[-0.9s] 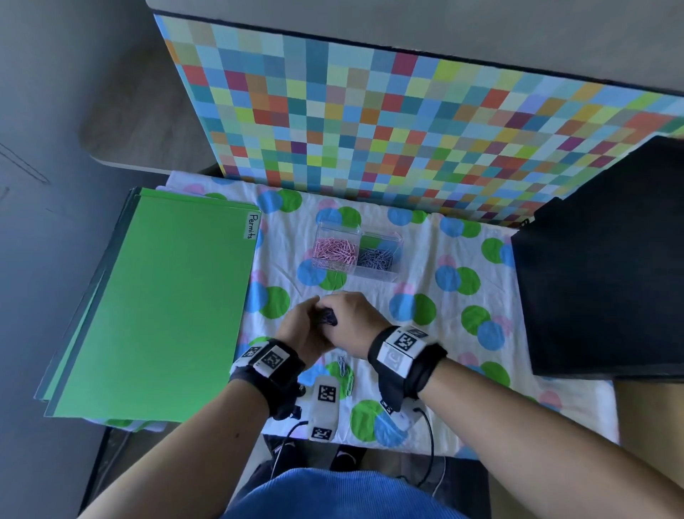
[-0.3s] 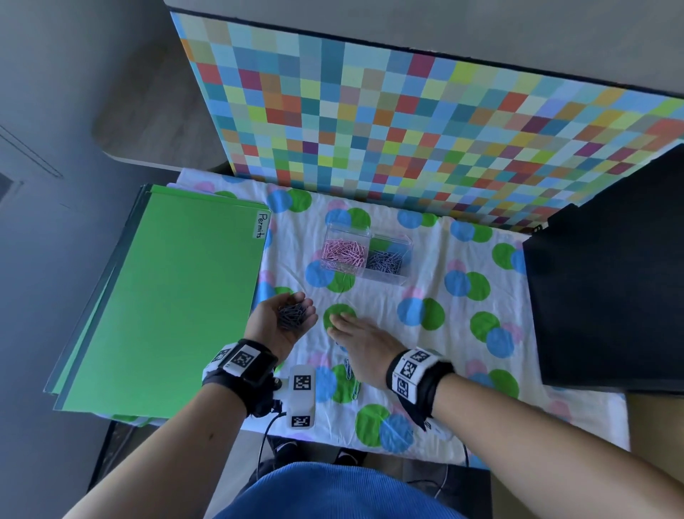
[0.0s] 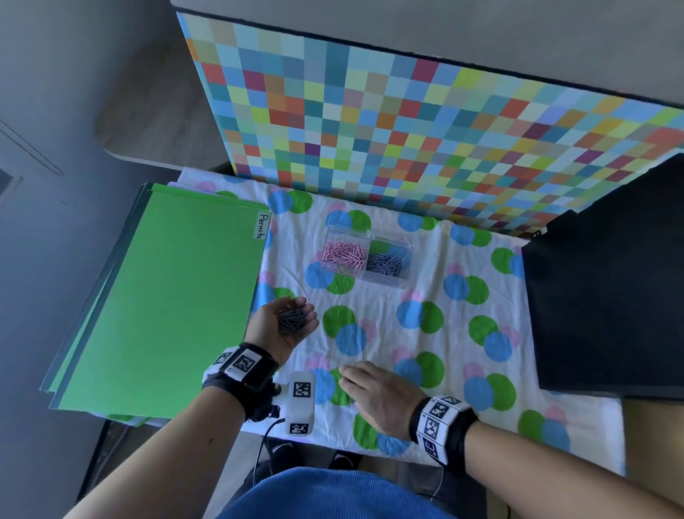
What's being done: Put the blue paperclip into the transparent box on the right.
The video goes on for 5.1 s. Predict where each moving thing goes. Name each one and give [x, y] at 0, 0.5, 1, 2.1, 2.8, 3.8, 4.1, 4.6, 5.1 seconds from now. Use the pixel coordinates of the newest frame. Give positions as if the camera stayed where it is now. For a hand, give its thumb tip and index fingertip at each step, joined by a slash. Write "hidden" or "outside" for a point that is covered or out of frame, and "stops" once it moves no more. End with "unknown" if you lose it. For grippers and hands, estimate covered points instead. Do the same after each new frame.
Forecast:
bunch of blue paperclips: [292, 318] [301, 324] [338, 314] [382, 281] [384, 264] stops
left hand: [292, 299]/[303, 303] [302, 303]/[306, 311] [342, 294]/[355, 297] [382, 259]/[399, 268] [344, 246]/[338, 211] [332, 225]/[334, 226] [327, 220]/[329, 214] [318, 236]/[337, 224] [317, 273]/[343, 247]
right hand: [362, 408]/[345, 388] [358, 363]/[348, 365] [354, 303]/[348, 292] [433, 303]/[429, 303] [424, 260]/[420, 272] [414, 270]/[397, 259] [409, 272]/[395, 259] [411, 273]/[396, 258] [410, 281]/[396, 256]

